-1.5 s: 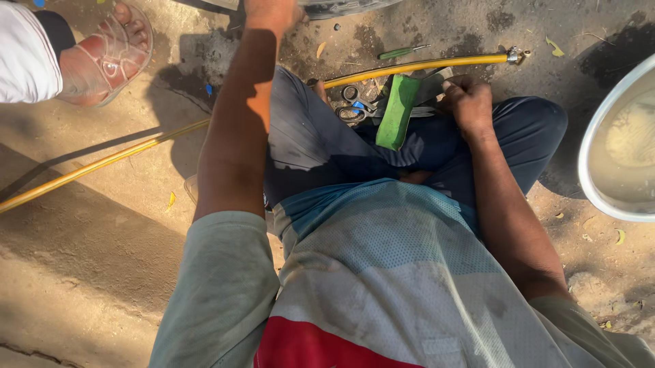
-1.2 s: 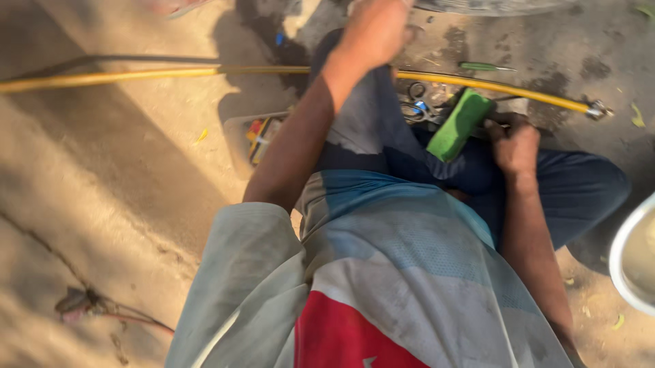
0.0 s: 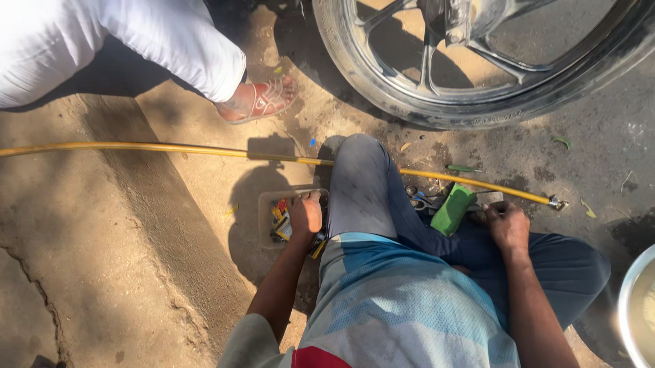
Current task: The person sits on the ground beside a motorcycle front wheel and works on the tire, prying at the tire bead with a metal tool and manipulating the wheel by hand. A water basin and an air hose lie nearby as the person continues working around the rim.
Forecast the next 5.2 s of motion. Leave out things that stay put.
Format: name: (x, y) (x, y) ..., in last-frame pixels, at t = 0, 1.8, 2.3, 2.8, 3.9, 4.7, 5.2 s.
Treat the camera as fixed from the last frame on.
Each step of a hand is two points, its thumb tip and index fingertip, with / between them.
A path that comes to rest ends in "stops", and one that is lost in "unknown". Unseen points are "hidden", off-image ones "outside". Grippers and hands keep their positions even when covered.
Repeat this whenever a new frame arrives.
metal tire lever: (483, 211) (644, 47) (509, 88) (355, 45) (320, 45) (323, 82) (397, 101)
motorcycle front wheel: (481, 31) outside (470, 10) (460, 16) (446, 17) (442, 48) (443, 50)
left hand: (315, 197)/(317, 191) (359, 21)/(325, 44) (400, 70)/(384, 87) (353, 43)/(321, 39) (329, 16)/(320, 14) (325, 20)/(320, 12) (324, 20)/(325, 17)
right hand: (486, 207)/(491, 208) (641, 25)/(630, 37) (500, 106)/(501, 101) (365, 52)/(362, 50) (293, 52)/(290, 54) (308, 102)/(315, 108) (402, 108)/(405, 118)

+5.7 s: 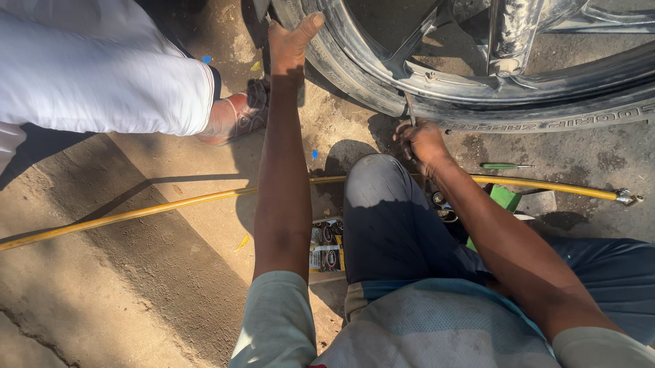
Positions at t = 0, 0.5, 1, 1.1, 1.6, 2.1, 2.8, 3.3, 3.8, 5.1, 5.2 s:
metal tire lever: (411, 112) (404, 109) (401, 107) (402, 108) (410, 112) (417, 117) outside (526, 98) (495, 122) (492, 128) (531, 142)
motorcycle front wheel: (496, 36) (497, 22) (506, 16) (502, 25) (506, 21) (504, 40) (523, 25) (538, 24) (532, 49) (520, 31) (516, 16)
left hand: (320, 20)/(313, 11) (326, 15)/(315, 7) (369, 57)/(359, 36) (383, 59)/(377, 40) (366, 66)/(366, 61) (364, 64)/(367, 55) (367, 65)/(371, 50) (373, 62)/(377, 47) (372, 70)/(378, 56) (457, 114)/(470, 80) (457, 110)/(471, 79)
right hand: (405, 130)/(398, 130) (384, 123)/(376, 117) (377, 111)/(376, 115) (376, 111)/(375, 115) (396, 127)/(395, 128) (403, 138)/(403, 140) outside (532, 100)/(528, 100) (493, 136)/(499, 132) (475, 148)/(484, 153) (543, 164)/(548, 164)

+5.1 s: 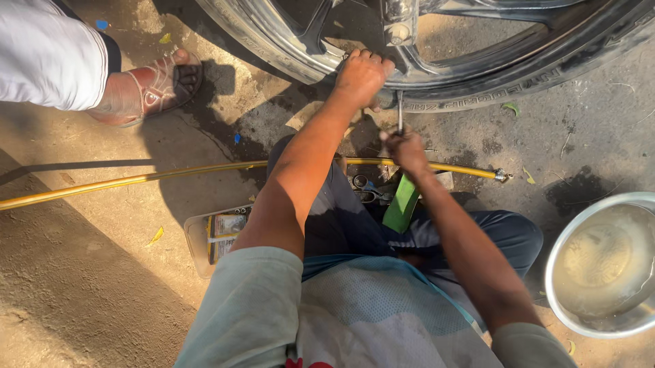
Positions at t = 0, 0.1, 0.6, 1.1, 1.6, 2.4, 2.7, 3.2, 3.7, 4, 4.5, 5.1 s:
metal tire lever: (400, 116) (430, 128) (488, 24) (399, 72) (383, 94) (360, 105) (363, 111) (383, 111) (383, 108) (367, 114) (455, 108) (420, 101)
motorcycle front wheel: (420, 29) (416, 15) outside (417, 9) (410, 26) (412, 28) (414, 27) outside outside (413, 25) (414, 29) (414, 34)
left hand: (372, 102)/(381, 70) (372, 98)/(382, 69) (369, 108)/(376, 73) (294, 30)/(292, 18) (309, 92)/(293, 54) (313, 84)/(304, 46) (319, 83)/(309, 39) (332, 82)/(322, 51) (353, 77)/(360, 49) (349, 81)/(356, 53) (397, 116)/(392, 66) (396, 94)/(394, 70)
right hand: (387, 133)/(394, 137) (439, 147)/(443, 147) (533, 21)/(531, 16) (415, 81)/(421, 72) (384, 97)/(398, 112) (359, 119)/(356, 117) (362, 127)/(371, 126) (381, 132)/(384, 130) (391, 129)/(389, 122) (367, 135)/(369, 137) (468, 119)/(469, 112) (422, 116)/(424, 114)

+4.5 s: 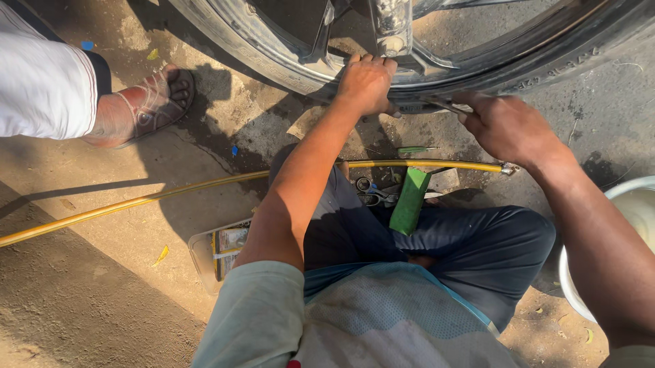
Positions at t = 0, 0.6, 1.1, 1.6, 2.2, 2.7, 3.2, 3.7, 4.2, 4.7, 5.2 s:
metal tire lever: (450, 107) (415, 102) (413, 115) (437, 107) (346, 106) (381, 118) (486, 167) (606, 224) (394, 97) (392, 113) (407, 113)
motorcycle front wheel: (404, 29) (405, 33) (393, 11) outside outside (388, 38) (386, 25) (385, 32) (398, 24) (395, 34) (402, 5)
left hand: (393, 116)/(385, 67) (390, 94)/(388, 70) (392, 112)/(384, 83) (384, 109)/(376, 77) (306, 76)/(310, 41) (342, 104)/(343, 67) (343, 105)/(342, 67) (306, 90)/(308, 47) (314, 102)/(300, 33) (342, 101)/(319, 51) (371, 87)/(371, 65)
right hand: (464, 118)/(464, 110) (418, 116)/(420, 114) (399, 133)/(395, 128) (450, 133)/(439, 136) (357, 142)/(356, 139) (377, 143)/(364, 144) (574, 190)/(566, 197) (590, 241)/(580, 230) (398, 89)/(383, 94) (385, 130)/(382, 126) (396, 142)/(388, 136)

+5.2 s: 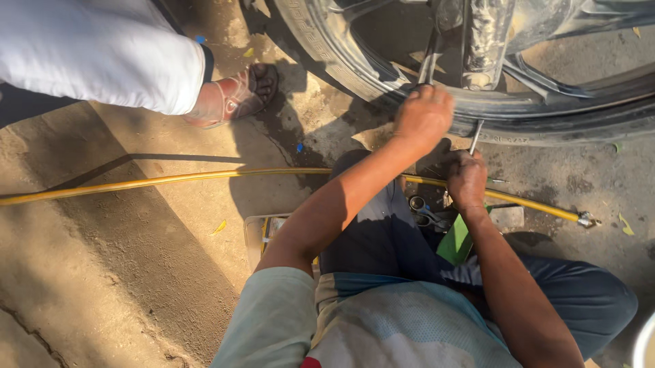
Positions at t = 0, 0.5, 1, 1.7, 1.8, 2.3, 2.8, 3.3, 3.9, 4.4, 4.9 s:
metal tire lever: (476, 139) (477, 143) (620, 224) (602, 132) (582, 122) (531, 137) (537, 137) (566, 136) (456, 201) (545, 102) (523, 134)
motorcycle front wheel: (491, 31) outside outside (478, 31) (468, 42) (465, 50) (465, 23) (473, 16) (483, 15) (488, 49) (477, 60)
left hand: (441, 108)/(446, 86) (450, 124)/(476, 78) (412, 114)/(425, 73) (434, 139)/(429, 88) (419, 137)/(412, 89) (416, 138)/(406, 84) (429, 132)/(419, 85) (451, 141)/(442, 86) (441, 137)/(423, 97) (458, 135)/(437, 95) (450, 112)/(444, 102)
right hand: (457, 166)/(450, 159) (468, 167)/(456, 163) (586, 250)/(603, 223) (621, 126)/(606, 121) (607, 114)/(584, 106) (494, 155)/(496, 151) (500, 156)/(499, 153) (516, 158)/(510, 149) (451, 206)/(452, 191) (562, 102)/(558, 105) (485, 145)/(492, 140)

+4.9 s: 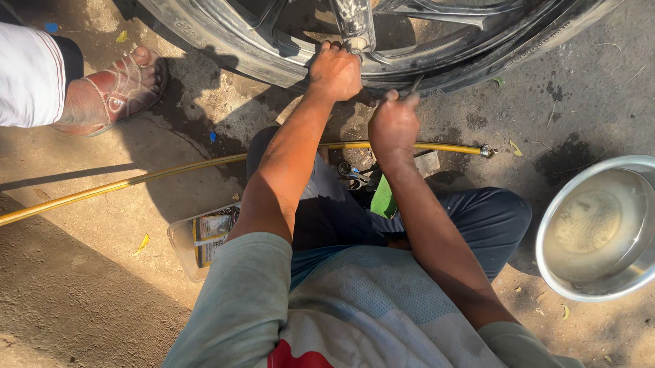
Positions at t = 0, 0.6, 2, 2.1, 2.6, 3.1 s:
metal tire lever: (413, 88) (416, 92) (421, 91) (423, 85) (440, 148) (434, 167)
motorcycle front wheel: (368, 22) outside outside outside outside outside
left hand: (355, 77)/(349, 68) (376, 99)/(355, 44) (363, 87)/(329, 71) (362, 85)/(328, 68) (351, 79)/(319, 42) (567, 2)/outside
right hand: (389, 105)/(395, 99) (399, 115)/(397, 106) (427, 119)/(421, 124) (437, 110)/(429, 116) (439, 163)/(434, 168) outside

